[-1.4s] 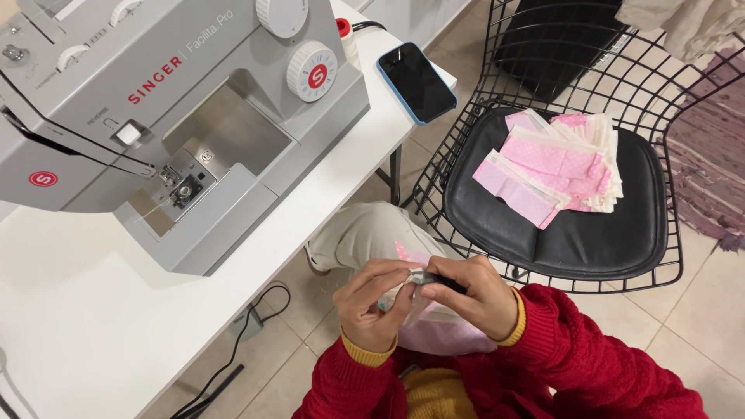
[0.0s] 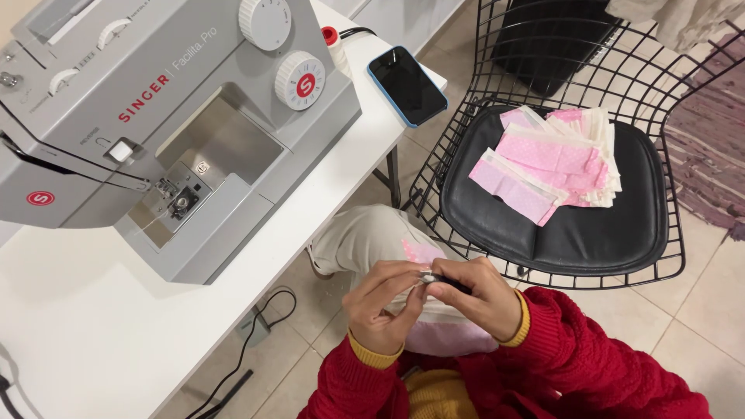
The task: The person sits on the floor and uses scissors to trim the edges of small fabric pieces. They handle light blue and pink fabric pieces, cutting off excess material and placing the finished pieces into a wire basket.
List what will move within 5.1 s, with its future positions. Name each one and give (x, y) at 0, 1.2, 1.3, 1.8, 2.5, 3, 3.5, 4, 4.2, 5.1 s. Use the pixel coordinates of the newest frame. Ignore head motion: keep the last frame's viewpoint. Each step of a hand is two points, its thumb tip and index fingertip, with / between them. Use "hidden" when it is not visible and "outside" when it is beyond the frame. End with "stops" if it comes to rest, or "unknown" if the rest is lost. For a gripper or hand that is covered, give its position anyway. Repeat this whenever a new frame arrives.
black thread snips: (442, 280) (445, 289) (445, 289) (441, 290) (458, 265) (523, 243) (462, 264) (468, 254) (479, 280) (443, 247)
pink fabric piece with white edge: (419, 261) (441, 258) (441, 261) (442, 262) (432, 283) (440, 271) (425, 297) (425, 299) (425, 283) (415, 244)
left hand: (423, 284)/(420, 275) (421, 284)/(423, 272) (422, 284)/(424, 272) (427, 289)/(428, 278) (416, 280)/(415, 272) (407, 279)/(399, 267) (419, 288)/(407, 275) (411, 291)/(410, 287) (406, 289)/(405, 282) (432, 302)/(432, 290)
right hand: (432, 289)/(437, 292) (441, 299)/(447, 310) (442, 297)/(453, 314) (445, 294)/(466, 318) (434, 289)/(430, 262) (505, 243)/(512, 228) (434, 268)/(438, 264) (451, 270)/(452, 255) (457, 288)/(465, 279) (421, 256)/(425, 241)

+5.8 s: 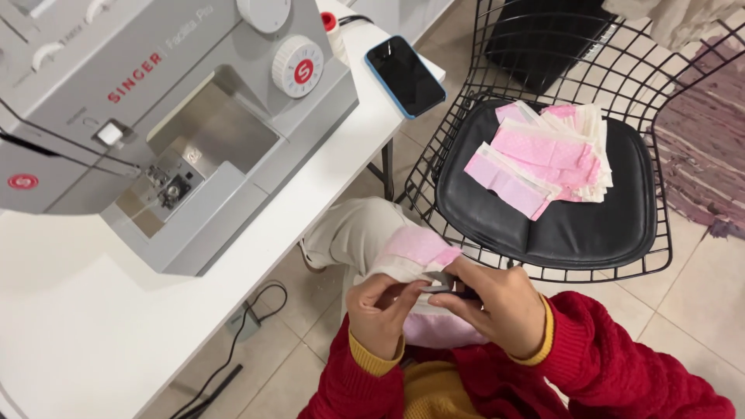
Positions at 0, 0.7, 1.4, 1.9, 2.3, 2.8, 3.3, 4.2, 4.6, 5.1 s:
black thread snips: (448, 287) (449, 282) (449, 281) (448, 278) (494, 264) (437, 264) (448, 263) (436, 282) stops
pink fabric piece with white edge: (416, 254) (403, 251) (403, 249) (403, 247) (411, 252) (418, 278) (408, 301) (406, 292) (407, 292) (407, 284)
left hand: (422, 286)/(422, 274) (422, 286)/(419, 274) (422, 287)/(419, 276) (424, 284)/(421, 273) (414, 281)/(414, 268) (406, 298)/(415, 282) (400, 277)/(397, 270) (397, 278)/(399, 268) (403, 279)/(401, 270) (404, 281)/(404, 273)
right hand: (435, 306)/(447, 280) (435, 295)/(451, 288) (435, 291)/(450, 287) (435, 287)/(449, 284) (475, 270)/(483, 260) (432, 275)/(405, 242) (423, 271)/(423, 269) (418, 297)/(427, 282) (420, 296)/(429, 283) (420, 289)/(425, 285)

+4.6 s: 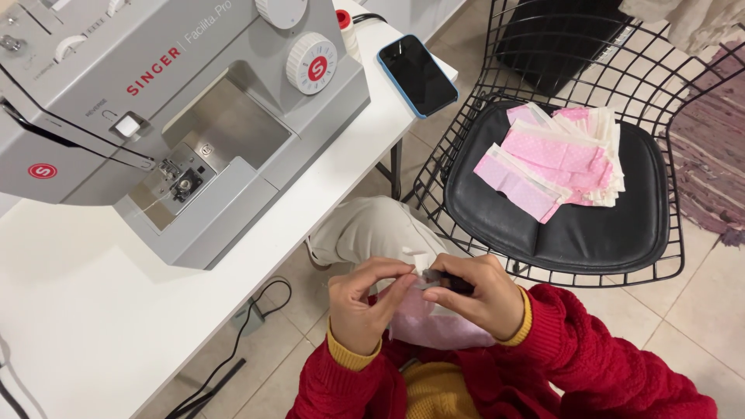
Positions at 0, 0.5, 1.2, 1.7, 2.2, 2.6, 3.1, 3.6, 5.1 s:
black thread snips: (445, 279) (446, 280) (493, 294) (507, 272) (498, 149) (519, 159) (505, 245) (467, 278) (457, 274)
pink fabric piece with white edge: (413, 291) (414, 283) (434, 320) (434, 316) (443, 329) stops
pale pink fabric piece with white edge: (520, 184) (520, 184) (520, 184) (520, 184) (485, 165) (506, 169) (481, 264) (447, 297) (437, 307)
left hand: (411, 278)/(409, 269) (412, 280)/(412, 271) (375, 295)/(378, 289) (381, 309)/(364, 293) (400, 306)/(350, 257) (409, 249)/(394, 218) (462, 239)/(463, 226) (431, 257)/(443, 251) (441, 275)/(446, 262)
right hand: (428, 295)/(437, 283) (428, 288)/(432, 284) (481, 331)/(474, 304) (488, 288)/(498, 265) (489, 152)/(500, 142) (500, 165)/(509, 164) (474, 245)/(485, 239) (447, 285)/(450, 270) (460, 276)/(465, 303)

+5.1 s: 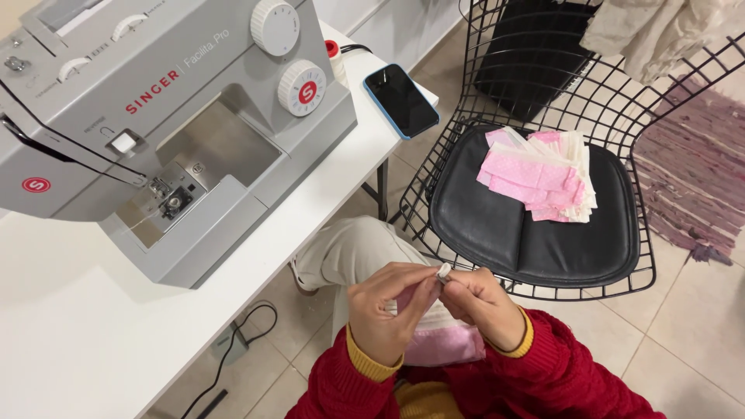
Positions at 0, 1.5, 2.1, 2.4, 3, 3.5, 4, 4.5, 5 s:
black thread snips: (446, 280) (450, 253) (434, 234) (453, 236) (434, 271) (438, 270) (445, 271) stops
pale pink fabric piece with white edge: (421, 289) (419, 281) (414, 261) (416, 269) (414, 250) (427, 247) (440, 246) (441, 235) (441, 236)
left hand: (430, 279)/(434, 265) (408, 269)/(407, 260) (413, 276)/(412, 267) (406, 270)/(406, 262) (413, 272)/(412, 261) (422, 271)/(424, 260) (431, 272)/(431, 260) (434, 269)/(437, 257) (421, 264)/(421, 255)
right hand: (449, 283)/(455, 309) (429, 276)/(429, 239) (419, 251)/(414, 230) (439, 242)/(438, 233) (423, 277)/(432, 279) (430, 273)/(436, 283) (439, 274)/(445, 287) (441, 275)/(442, 282) (439, 281)/(450, 283)

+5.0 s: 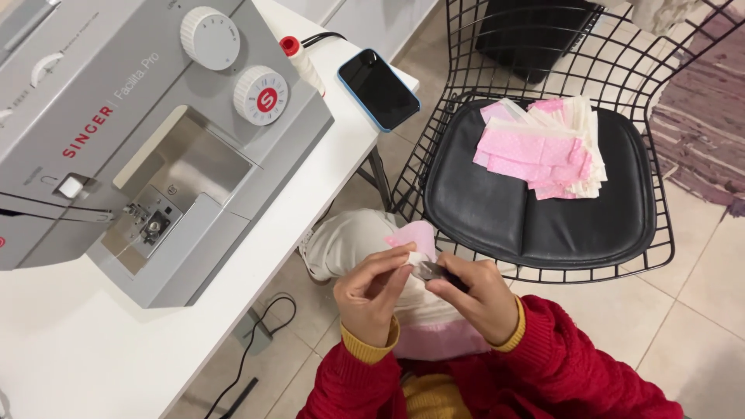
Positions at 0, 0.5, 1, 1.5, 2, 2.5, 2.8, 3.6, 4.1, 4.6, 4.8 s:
black thread snips: (440, 274) (438, 276) (433, 278) (431, 277) (462, 293) (488, 311) (492, 283) (540, 205) (507, 166) (562, 165) (565, 169)
pale pink fabric piece with white edge: (416, 246) (413, 247) (412, 252) (414, 254) (406, 314) (423, 332) (427, 326) (483, 225) (493, 215) (473, 201) (476, 204)
stack of pink and teal fabric pieces: (435, 318) (435, 318) (435, 318) (435, 318) (435, 318) (435, 318) (417, 306) (476, 211) (484, 202) (468, 179) (476, 182)
left hand: (407, 268)/(407, 259) (412, 272)/(411, 260) (412, 277)/(414, 266) (417, 282)/(418, 270) (423, 317)/(400, 280) (385, 333)/(371, 312) (402, 327)/(347, 287) (450, 212)/(428, 179) (458, 206)/(442, 175) (441, 188)/(433, 145) (468, 187)/(465, 150)
right hand: (430, 283)/(442, 283) (425, 286)/(437, 287) (431, 282)/(432, 300) (435, 280)/(439, 303) (442, 306)/(433, 289) (468, 319)/(478, 311) (474, 304)/(474, 267) (512, 218)/(529, 186) (487, 190)/(486, 152) (549, 161)/(539, 165) (551, 171)/(540, 175)

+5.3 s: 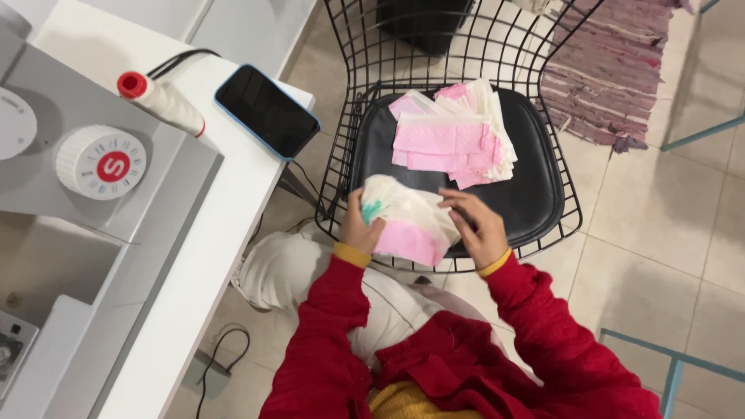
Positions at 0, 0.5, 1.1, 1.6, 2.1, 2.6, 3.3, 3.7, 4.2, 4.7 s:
black thread snips: (467, 215) (505, 191) (455, 222) (457, 115) (455, 123) (496, 146) (511, 135) (484, 221) (416, 266) (349, 298)
pale pink fabric piece with white edge: (410, 239) hidden hidden hidden hidden (380, 211) (381, 150) (380, 141) stops
stack of pink and teal fabric pieces: (406, 220) (448, 355) (437, 295) (420, 280) (421, 270) (393, 199) (394, 155) (393, 143) stops
pink dotted fabric piece with white edge: (439, 134) (439, 134) (439, 134) (438, 136) (439, 138) (472, 155) (481, 150) (442, 241) (366, 298) (359, 321)
loose pile of pink and white fabric pieces: (463, 132) (463, 132) (463, 132) (457, 129) (469, 131) (506, 155) (501, 158) (497, 145) stops
left hand: (380, 215)/(367, 186) (478, 406)/(490, 389) (433, 331)/(452, 290) (415, 309)/(433, 271) (411, 295)/(429, 257) (396, 167)/(397, 135) (431, 197)/(430, 160) (375, 191)/(399, 180) (334, 294)/(322, 277) (318, 300)/(322, 293)
right hand: (456, 210)/(446, 201) (493, 189)/(479, 185) (444, 226)/(442, 234) (448, 129)/(453, 115) (450, 137)/(456, 116) (492, 151)/(499, 135) (505, 139)/(514, 134) (465, 232)/(454, 218) (400, 270)/(396, 262) (338, 306)/(345, 308)

